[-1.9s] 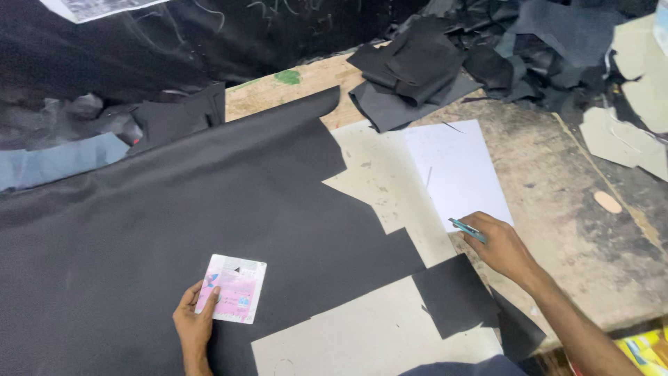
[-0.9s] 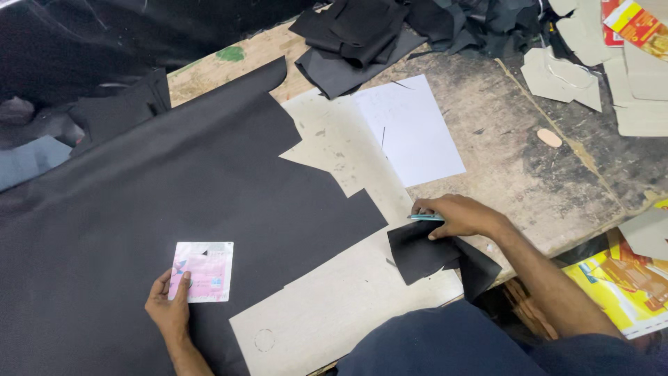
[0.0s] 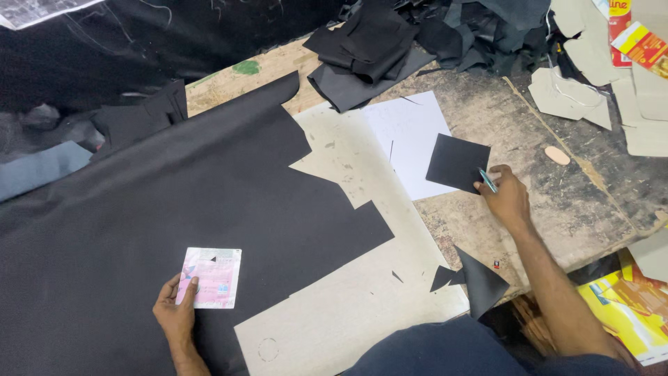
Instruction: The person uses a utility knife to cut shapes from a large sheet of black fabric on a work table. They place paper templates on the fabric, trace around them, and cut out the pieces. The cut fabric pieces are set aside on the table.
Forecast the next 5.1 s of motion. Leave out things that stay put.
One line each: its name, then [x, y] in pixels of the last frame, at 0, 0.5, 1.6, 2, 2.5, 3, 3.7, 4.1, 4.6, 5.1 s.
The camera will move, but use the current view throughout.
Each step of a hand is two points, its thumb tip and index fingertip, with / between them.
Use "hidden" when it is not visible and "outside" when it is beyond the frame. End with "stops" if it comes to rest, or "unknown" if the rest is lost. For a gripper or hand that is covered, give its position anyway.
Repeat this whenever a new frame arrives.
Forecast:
pink square paper template: [210, 278] [202, 268] [202, 265] [398, 244] [438, 165] stops
teal utility knife: [487, 180] [468, 216] [461, 217] [430, 230] [583, 121] [608, 93] [442, 295] [431, 324] [414, 287] [366, 279]
yellow and red cardboard template with plain back: [580, 100] [580, 100] [580, 100] [580, 100] [582, 97] [573, 86] [379, 296] [381, 309] [322, 265] [324, 255]
left hand: [194, 275]/[182, 268] [186, 271]/[174, 269] [185, 273]/[174, 270] [382, 240]/[378, 227] [331, 266]/[328, 260] [321, 281]/[324, 275] [311, 285]/[326, 268] [350, 334]/[351, 313] [298, 303]/[301, 291] [313, 293]/[305, 265]
right hand: [476, 183]/[492, 169] [462, 220]/[467, 210] [456, 219]/[456, 210] [416, 236]/[415, 217] [570, 125]/[586, 118] [586, 97]/[588, 103] [454, 288]/[434, 280] [445, 324]/[424, 311] [396, 280]/[399, 260] [364, 280]/[355, 257]

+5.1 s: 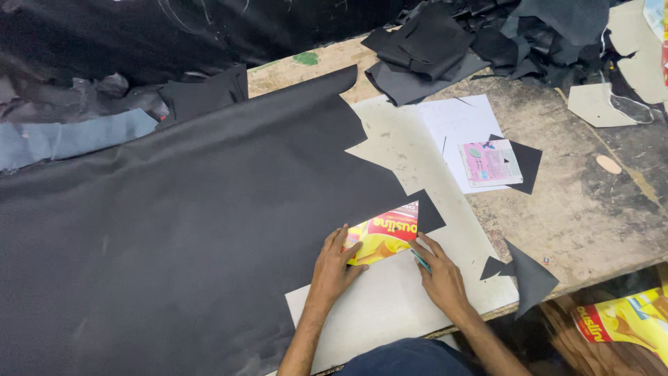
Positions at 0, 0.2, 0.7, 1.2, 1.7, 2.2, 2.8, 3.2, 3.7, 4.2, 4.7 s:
teal utility knife: [421, 260] [415, 255] [431, 250] [429, 253] [429, 253] [429, 252] [427, 252] [427, 252] [443, 267] [415, 208] [411, 249]
yellow and red cardboard template with plain back: [380, 235] [376, 230] [372, 230] [371, 231] [371, 230] [370, 232] [369, 235] [366, 232] [365, 231] [366, 227] [367, 222]
left hand: [367, 269]/[360, 243] [359, 264]/[352, 238] [359, 267]/[351, 239] [358, 265]/[352, 241] [357, 266]/[351, 241] [356, 266]/[350, 241] [343, 236]/[347, 236] [369, 242]/[385, 215] [377, 246]/[397, 212] [381, 239]/[404, 202] [385, 239]/[404, 197]
right hand: [419, 261]/[411, 239] [415, 258]/[403, 232] [421, 252]/[412, 228] [420, 257]/[410, 233] [420, 258]/[411, 234] [421, 258]/[412, 235] [416, 258]/[410, 235] [422, 259]/[422, 239] [443, 274]/[443, 257] [412, 208]/[415, 200] [408, 256]/[409, 240]

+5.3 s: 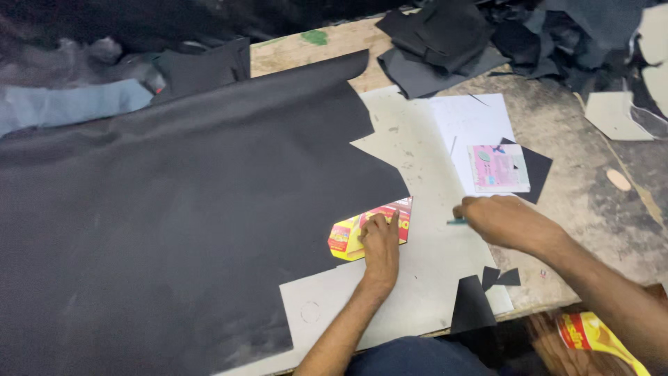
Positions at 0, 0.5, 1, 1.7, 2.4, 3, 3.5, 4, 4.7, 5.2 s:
teal utility knife: [457, 221] hidden hidden [442, 224] [335, 243] [331, 244] [334, 260] [339, 269] [373, 265] [433, 239]
left hand: [379, 236]/[392, 208] [391, 243]/[390, 231] [385, 241]/[382, 229] [377, 216]/[365, 211] [352, 224]/[371, 219] [354, 231]/[382, 226] [353, 230]/[383, 226] [353, 229]/[381, 225] [370, 225]/[371, 221] [370, 253]/[363, 224]
right hand: [477, 217]/[457, 214] [358, 220]/[344, 213] [364, 220]/[354, 212] [457, 233]/[444, 222] [331, 244]/[337, 235] [326, 249]/[332, 240] [333, 265]/[334, 254] [338, 279]/[337, 268] [386, 270]/[371, 264] [429, 244]/[426, 231]

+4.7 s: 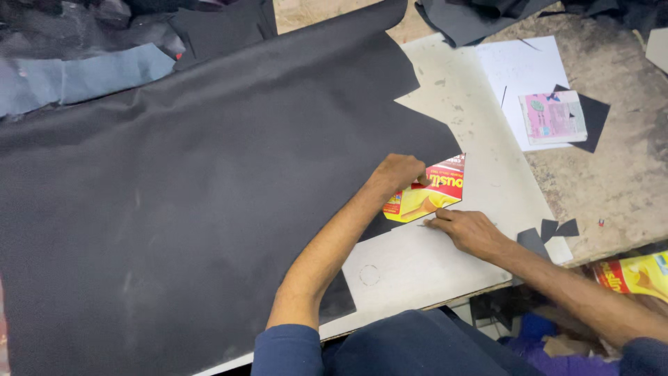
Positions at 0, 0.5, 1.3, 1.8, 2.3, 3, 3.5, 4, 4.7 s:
teal utility knife: [429, 223] [493, 193] [462, 156] [464, 159] [474, 186] [490, 157] [465, 148] [468, 145] [462, 126]
yellow and red cardboard template with plain back: [426, 191] [425, 186] [403, 136] [404, 138] [407, 147] [402, 148] stops
black polygonal fabric piece: hidden hidden [419, 158] [434, 153] [440, 193] [501, 210] stops
dark grey polygonal fabric piece: hidden hidden [418, 197] [427, 193] [426, 212] [465, 193] stops
left hand: [421, 184]/[420, 180] [428, 211]/[419, 182] [396, 148]/[387, 126] [417, 162]/[410, 146] [466, 218]/[470, 212] [390, 176]/[380, 145] [392, 184]/[384, 155] [391, 183]/[384, 157] [408, 163]/[411, 131]
right hand: [444, 227]/[427, 222] [491, 197]/[486, 185] [455, 167]/[459, 161] [453, 160]/[459, 149] [470, 196]/[453, 187] [491, 162]/[478, 149] [461, 152]/[456, 146] [461, 150]/[456, 146] [460, 136]/[455, 124]

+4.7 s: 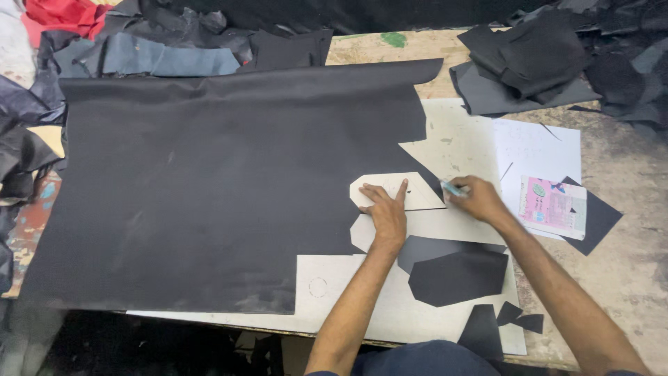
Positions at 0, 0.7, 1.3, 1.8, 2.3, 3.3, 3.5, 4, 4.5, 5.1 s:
teal utility knife: [453, 189] [449, 204] [447, 204] [446, 206] [486, 168] [385, 151] [385, 151] [411, 160] [448, 173] [457, 221]
left hand: [392, 205]/[403, 178] [368, 212]/[372, 187] [367, 215]/[370, 194] [379, 200]/[379, 185] [395, 229]/[422, 187] [402, 231]/[424, 189] [403, 232]/[421, 190] [397, 217]/[393, 191] [394, 212]/[421, 187] [388, 224]/[422, 191]
right hand: [448, 197]/[447, 185] [437, 208]/[442, 195] [435, 207]/[439, 196] [433, 207]/[438, 200] [487, 174]/[486, 161] [369, 180]/[358, 179] [371, 182]/[356, 179] [377, 182]/[370, 170] [441, 175]/[427, 169] [469, 233]/[459, 217]

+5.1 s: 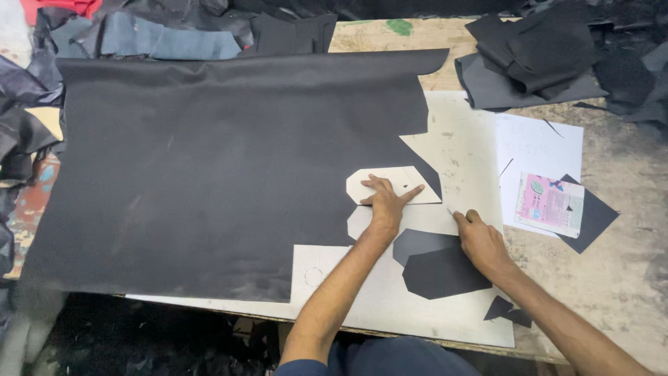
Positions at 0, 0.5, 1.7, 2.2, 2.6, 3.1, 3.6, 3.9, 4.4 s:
teal utility knife: [454, 215] [357, 209] [374, 219] [398, 235] stops
yellow and red cardboard template with plain back: [390, 186] [392, 188] [398, 190] [390, 186] [341, 148] stops
black polygonal fabric piece: hidden hidden hidden hidden [385, 184] [386, 184] [390, 185] [391, 184] [459, 255]
left hand: [385, 216]/[421, 184] [399, 181]/[393, 181] [405, 181]/[394, 177] [382, 197]/[392, 159] [330, 143]/[321, 133] [332, 145]/[320, 135] [331, 148]/[320, 137] [332, 151]/[320, 141] [331, 152]/[320, 142]
right hand: [465, 228]/[456, 212] [355, 211]/[357, 199] [377, 226]/[375, 216] [423, 200]/[424, 188] [414, 195]/[430, 182] [410, 191]/[425, 179] [400, 193]/[408, 180] [401, 186]/[404, 157] [477, 260]/[490, 235]

